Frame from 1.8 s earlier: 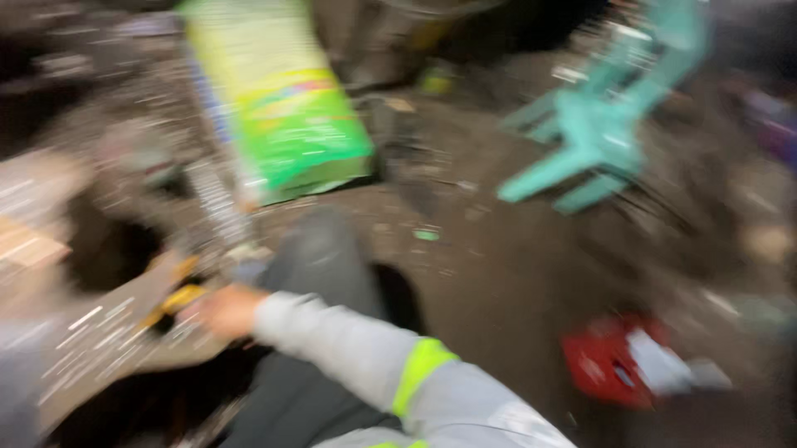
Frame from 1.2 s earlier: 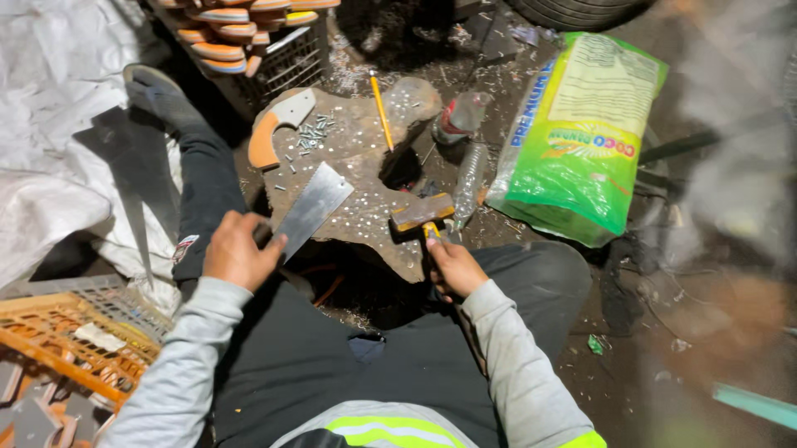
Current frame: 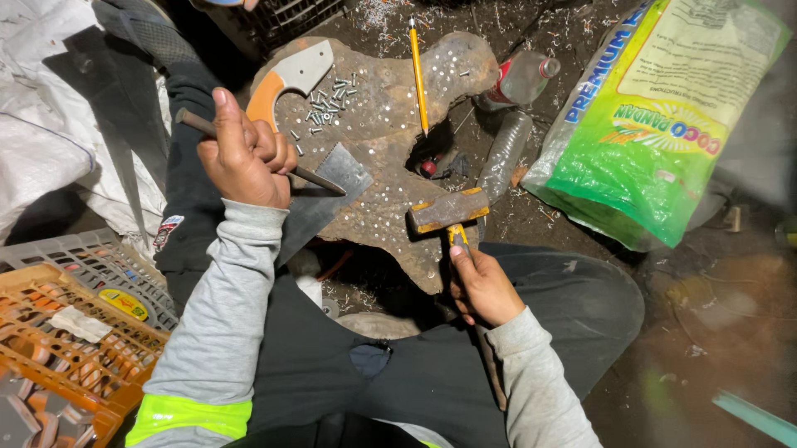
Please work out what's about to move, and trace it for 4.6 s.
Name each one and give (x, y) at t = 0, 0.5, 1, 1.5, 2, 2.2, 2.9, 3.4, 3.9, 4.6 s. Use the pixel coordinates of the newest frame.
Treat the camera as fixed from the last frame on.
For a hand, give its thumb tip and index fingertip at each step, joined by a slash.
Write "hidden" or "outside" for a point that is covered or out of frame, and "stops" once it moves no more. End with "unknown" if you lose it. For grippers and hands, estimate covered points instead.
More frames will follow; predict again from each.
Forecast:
yellow-headed hammer: (458, 238) (458, 235) (459, 236) (493, 242) outside (655, 151) (462, 347) (465, 308) (728, 347) (455, 318)
steel punch rod: (260, 153) (261, 160) (264, 171) (279, 277) (288, 290) (288, 301) (246, 266) (278, 266) (317, 270) (189, 322)
left hand: (213, 97)/(234, 157) (213, 98)/(235, 157) (251, 104)/(268, 162) (357, 166)/(348, 197) (374, 177)/(366, 201) (370, 181)/(367, 194) (312, 148)/(321, 187) (354, 159)/(341, 186) (381, 170)/(372, 188) (257, 247)/(242, 245)
right hand: (456, 248)/(456, 274) (456, 246)/(454, 271) (457, 248)/(455, 272) (466, 278)/(474, 269) (508, 317)/(526, 296) (437, 275)/(458, 265) (457, 362)/(460, 371) (457, 331)/(473, 337) (444, 282)/(467, 261) (447, 332)/(455, 342)

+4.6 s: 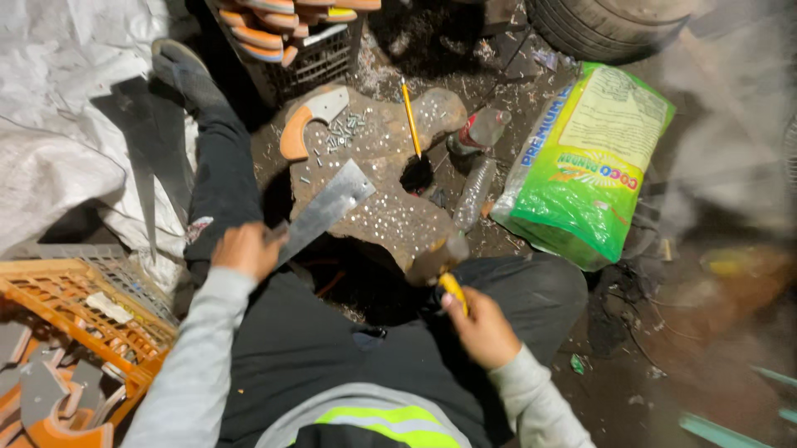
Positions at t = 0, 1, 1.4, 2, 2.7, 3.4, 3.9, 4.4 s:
yellow-headed hammer: (450, 284) (407, 203) (396, 200) (429, 218) (421, 228) stops
tapered steel saw blade: (303, 231) (331, 231) (330, 231) (307, 226) (402, 225) (695, 223) (422, 236) (416, 251)
steel punch rod: (255, 241) (260, 265) (270, 262) (266, 231) (345, 215) (375, 199) stops
orange and grey saw handle: (306, 111) (306, 111) (306, 111) (306, 111) (306, 111) (319, 112) (313, 195) (330, 220)
left hand: (284, 229)/(270, 229) (313, 257)/(337, 225) (316, 255)/(341, 219) (280, 241)/(282, 232) (365, 219)/(349, 216) (319, 123)/(318, 96) (328, 194)/(336, 152) (347, 224)/(361, 178)
right hand: (444, 294)/(450, 309) (397, 220)/(411, 209) (388, 214)/(402, 211) (425, 229)/(444, 226) (434, 211)/(434, 216) (697, 212)/(670, 215) (419, 226)/(458, 233) (409, 252)/(448, 255)

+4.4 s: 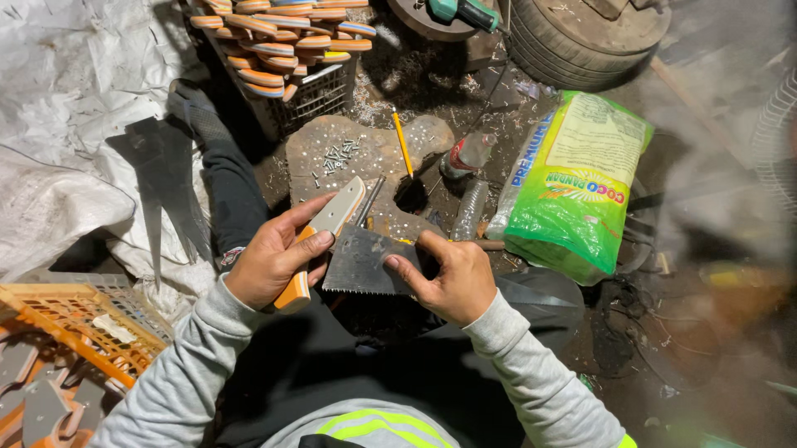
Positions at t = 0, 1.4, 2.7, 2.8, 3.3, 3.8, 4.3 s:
tapered steel saw blade: (405, 268) (450, 316) (441, 319) (441, 320) (439, 309) (408, 263) (253, 189)
orange and grey saw handle: (315, 236) (349, 323) (345, 329) (345, 335) (341, 330) (319, 320) (235, 320)
left hand: (330, 238)/(343, 197) (338, 341)/(373, 284) (332, 347)/(356, 286) (329, 350)/(358, 292) (325, 350)/(353, 287) (343, 312)/(359, 296) (232, 292)/(238, 277)
right hand: (389, 262)/(427, 264) (408, 311)/(447, 298) (408, 301)/(449, 296) (407, 303)/(449, 297) (406, 309)/(445, 289) (427, 211)/(436, 209) (350, 177)/(348, 165)

